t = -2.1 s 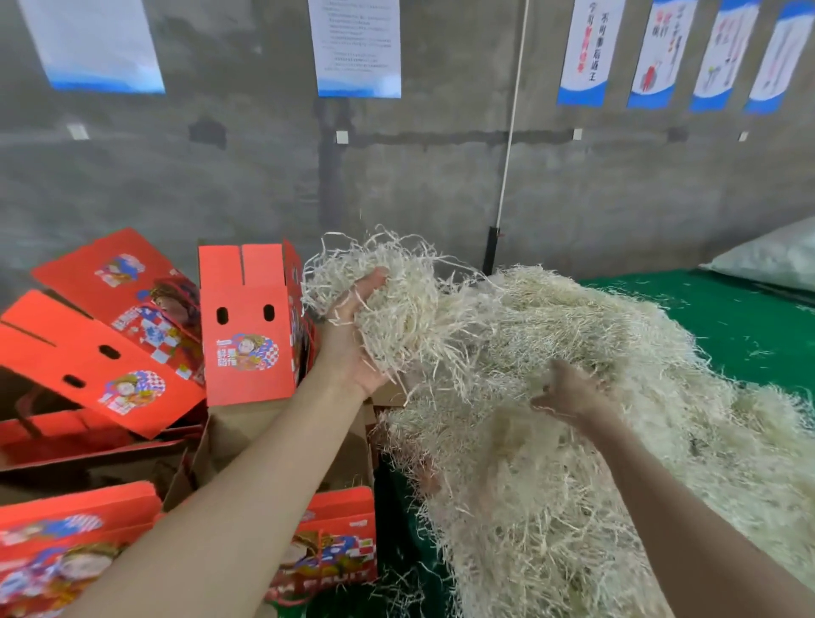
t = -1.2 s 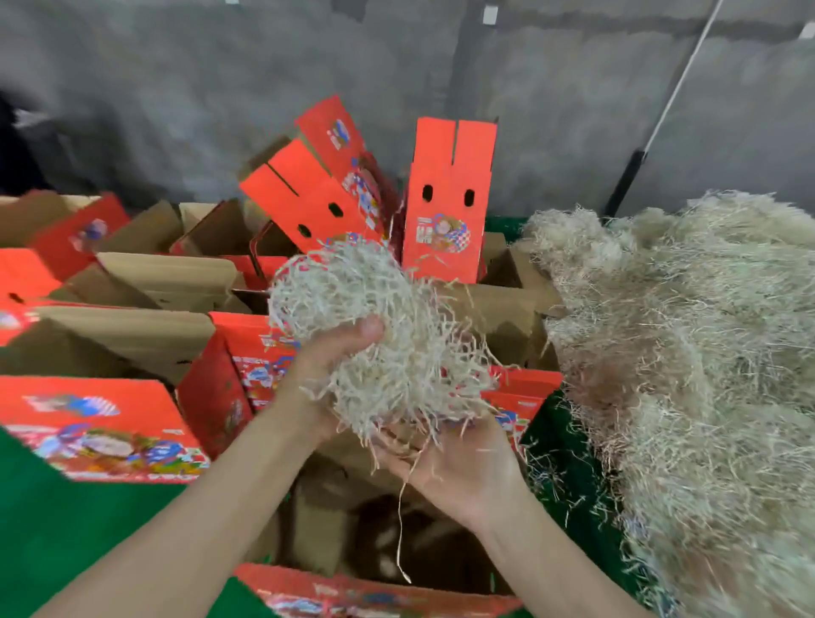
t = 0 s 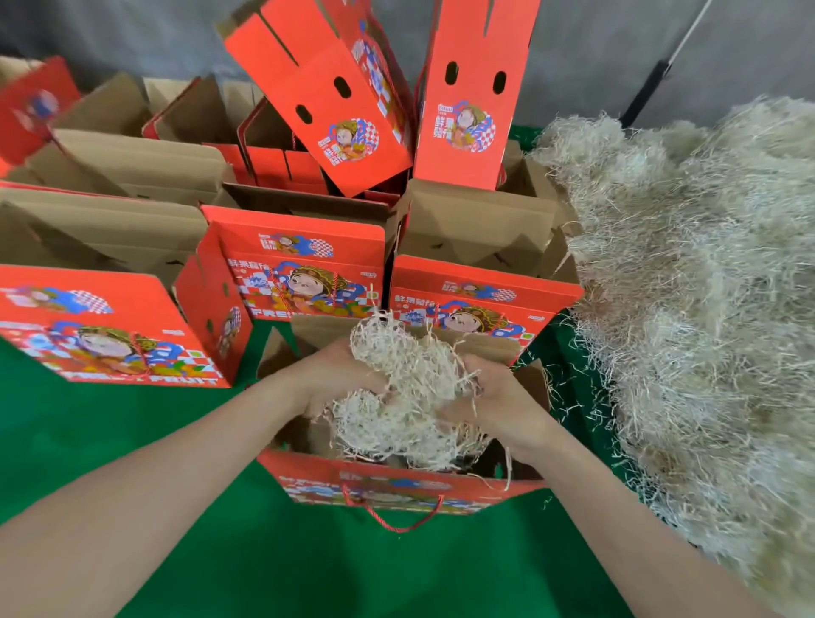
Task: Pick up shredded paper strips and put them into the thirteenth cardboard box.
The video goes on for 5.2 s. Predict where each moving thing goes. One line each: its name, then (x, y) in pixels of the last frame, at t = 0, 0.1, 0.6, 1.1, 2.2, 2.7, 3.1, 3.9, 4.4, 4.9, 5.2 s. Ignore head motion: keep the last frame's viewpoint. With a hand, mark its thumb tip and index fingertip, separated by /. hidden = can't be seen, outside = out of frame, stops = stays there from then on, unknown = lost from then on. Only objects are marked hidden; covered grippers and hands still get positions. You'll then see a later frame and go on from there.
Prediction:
bunch of shredded paper strips: (405, 398) (405, 391) (399, 393) (402, 387) (406, 397) (405, 403) (400, 402) (392, 410) (393, 395) (398, 404) (398, 396)
left hand: (393, 395)/(396, 363) (367, 380)/(364, 363) (388, 397)/(380, 384) (407, 383)/(397, 355) (362, 403)/(377, 373) (389, 395)/(373, 365) (405, 383)/(379, 367) (403, 372)/(378, 368) (364, 389)/(363, 380) (379, 412)/(380, 396) (339, 365)/(323, 337)
right hand: (436, 414)/(426, 372) (472, 401)/(464, 369) (463, 403)/(461, 361) (431, 404)/(424, 373) (424, 400)/(430, 371) (433, 392)/(433, 382) (377, 403)/(408, 379) (411, 371)/(435, 363) (444, 417)/(442, 390) (423, 411)/(431, 374) (462, 384)/(491, 365)

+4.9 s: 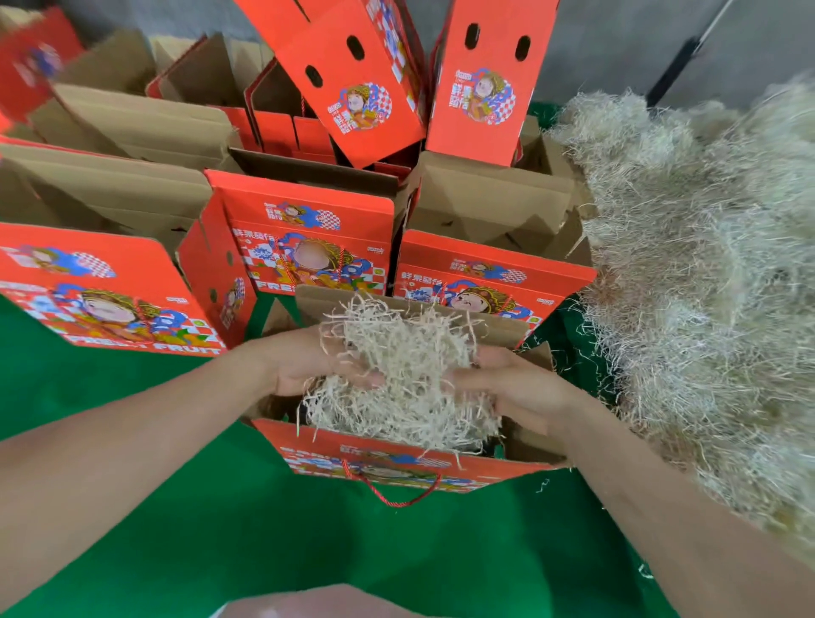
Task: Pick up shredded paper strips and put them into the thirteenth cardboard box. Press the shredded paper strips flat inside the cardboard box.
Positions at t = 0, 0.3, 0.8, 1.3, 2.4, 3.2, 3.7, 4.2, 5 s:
bunch of shredded paper strips: (401, 380) (401, 373) (398, 373) (398, 388) (391, 426) (381, 434) (394, 438) (392, 433) (374, 434)
left hand: (382, 387)/(383, 371) (343, 339)/(328, 311) (366, 355)/(347, 336) (332, 380)/(339, 348) (360, 423)/(339, 412) (321, 437)/(346, 423) (363, 436)/(403, 429) (355, 420)/(397, 420) (310, 447)/(329, 446)
right hand: (427, 387)/(436, 352) (467, 363)/(497, 346) (467, 367)/(472, 360) (451, 402)/(482, 364) (432, 425)/(436, 424) (439, 461)/(402, 450) (441, 445)/(436, 440) (459, 455)/(450, 454) (392, 452)/(383, 446)

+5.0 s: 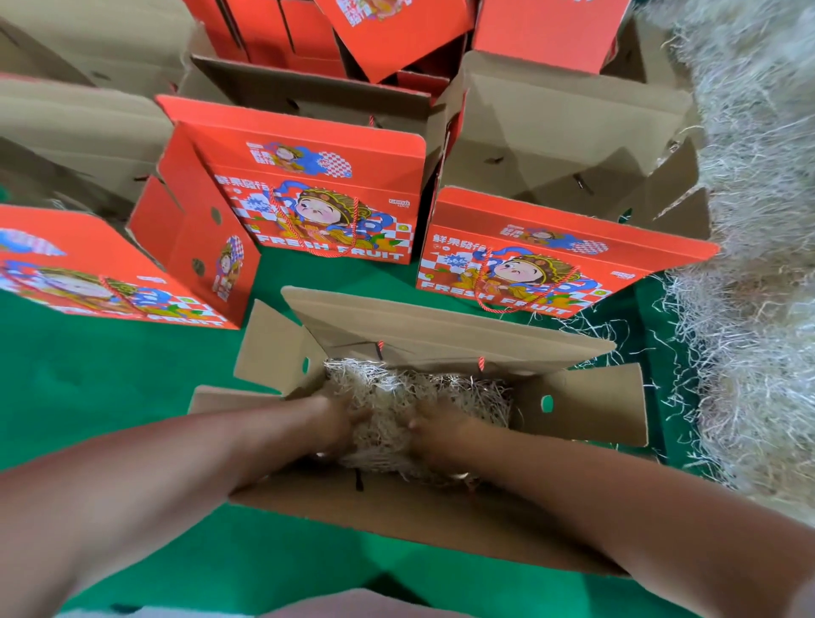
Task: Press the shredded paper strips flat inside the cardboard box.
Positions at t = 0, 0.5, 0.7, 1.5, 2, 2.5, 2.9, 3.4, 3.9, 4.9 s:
bunch of shredded paper strips: (397, 423) (404, 427) (399, 428) (418, 433) (422, 426) (425, 428) (401, 429) (407, 426) (412, 441) (318, 324)
red printed cardboard fruit box: (427, 427) (427, 427) (427, 427) (427, 427) (427, 427) (427, 427) (427, 427) (427, 427) (424, 423) (329, 313)
left hand: (325, 442)/(347, 434) (354, 413)/(355, 411) (338, 406)/(340, 396) (392, 421)/(425, 425) (373, 460)/(419, 453) (374, 445)/(416, 442) (332, 416)/(331, 411) (331, 408)/(355, 393) (335, 365)/(344, 360) (162, 264)/(180, 237)
right hand: (418, 448)/(407, 435) (435, 419)/(422, 417) (437, 425)/(390, 408) (475, 404)/(461, 399) (491, 468)/(476, 449) (480, 456)/(477, 448) (443, 427)/(402, 418) (459, 426)/(428, 414) (537, 388)/(529, 376) (464, 222)/(454, 213)

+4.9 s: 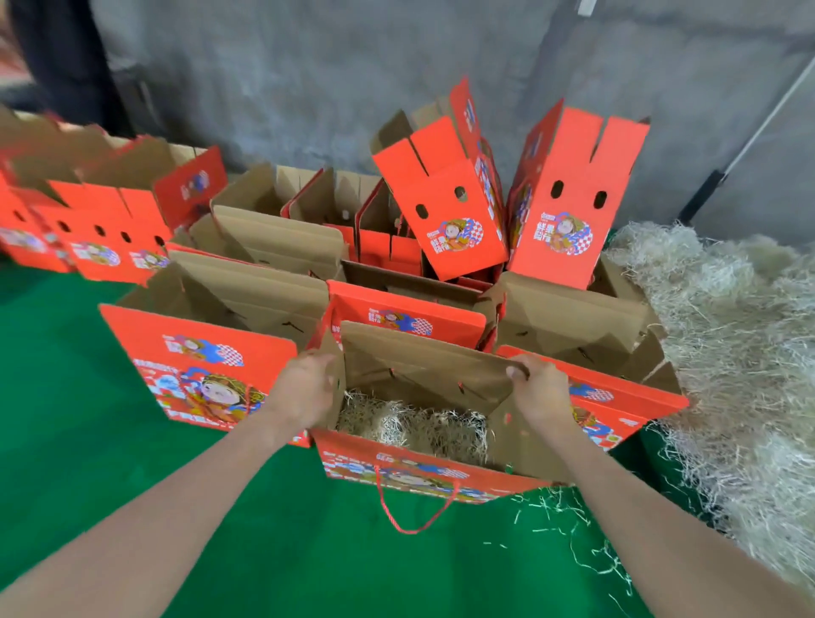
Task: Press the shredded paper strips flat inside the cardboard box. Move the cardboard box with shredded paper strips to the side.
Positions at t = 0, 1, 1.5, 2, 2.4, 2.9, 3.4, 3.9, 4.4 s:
red printed cardboard fruit box: (427, 420) (418, 406) (412, 397) (418, 397) (405, 339) hidden hidden hidden (438, 352)
red printed cardboard fruit box: hidden hidden outside outside outside outside outside outside (186, 422)
left hand: (322, 376)/(330, 361) (358, 366)/(347, 383) (356, 361)/(348, 381) (300, 369)/(313, 360) (223, 345)/(234, 344) outside outside outside (89, 356)/(118, 315)
right hand: (516, 368)/(507, 362) (486, 422)/(473, 412) (464, 407)/(463, 390) (401, 395)/(403, 384) (268, 346)/(265, 341) outside outside outside (201, 387)/(196, 385)

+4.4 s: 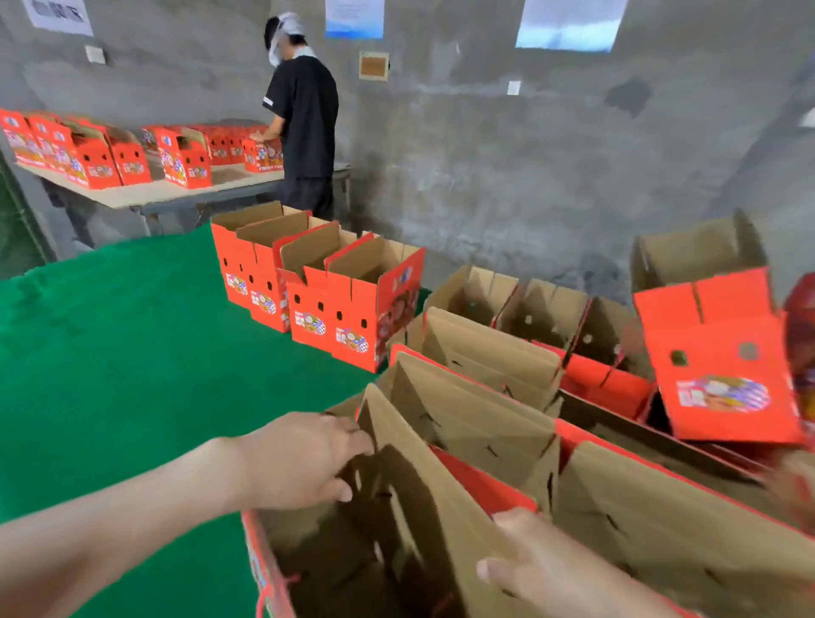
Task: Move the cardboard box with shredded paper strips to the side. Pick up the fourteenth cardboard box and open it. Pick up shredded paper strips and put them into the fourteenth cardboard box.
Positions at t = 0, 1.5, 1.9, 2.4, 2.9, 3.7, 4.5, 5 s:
left hand: (367, 482)/(388, 437) outside outside unknown
right hand: (468, 558)/(455, 546) outside outside unknown

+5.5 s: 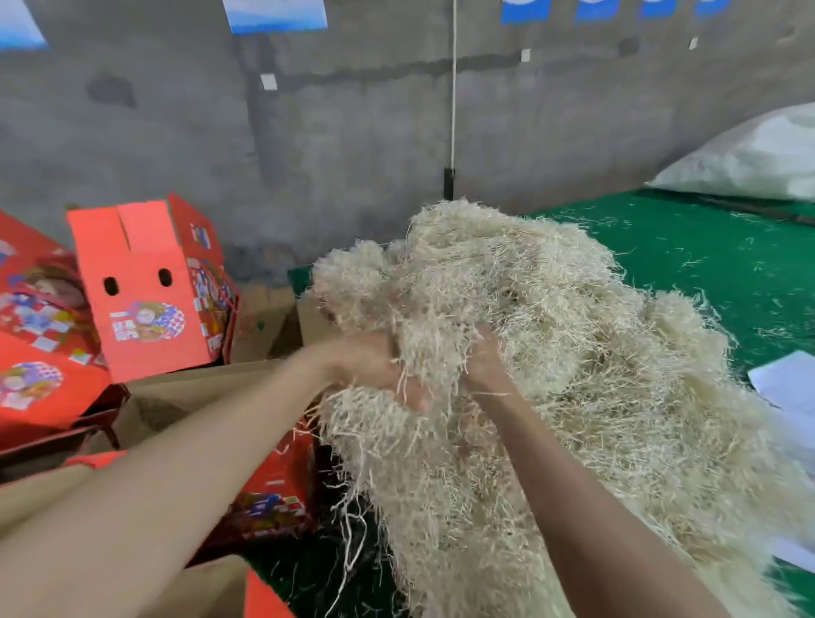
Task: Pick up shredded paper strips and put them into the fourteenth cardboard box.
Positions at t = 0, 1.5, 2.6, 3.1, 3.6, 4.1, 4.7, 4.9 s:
bunch of shredded paper strips: (401, 382) outside outside outside outside outside outside outside
left hand: (431, 412)/(425, 381) outside outside outside outside outside outside outside
right hand: (463, 348)/(459, 322) outside outside outside outside outside/(149, 617) outside outside

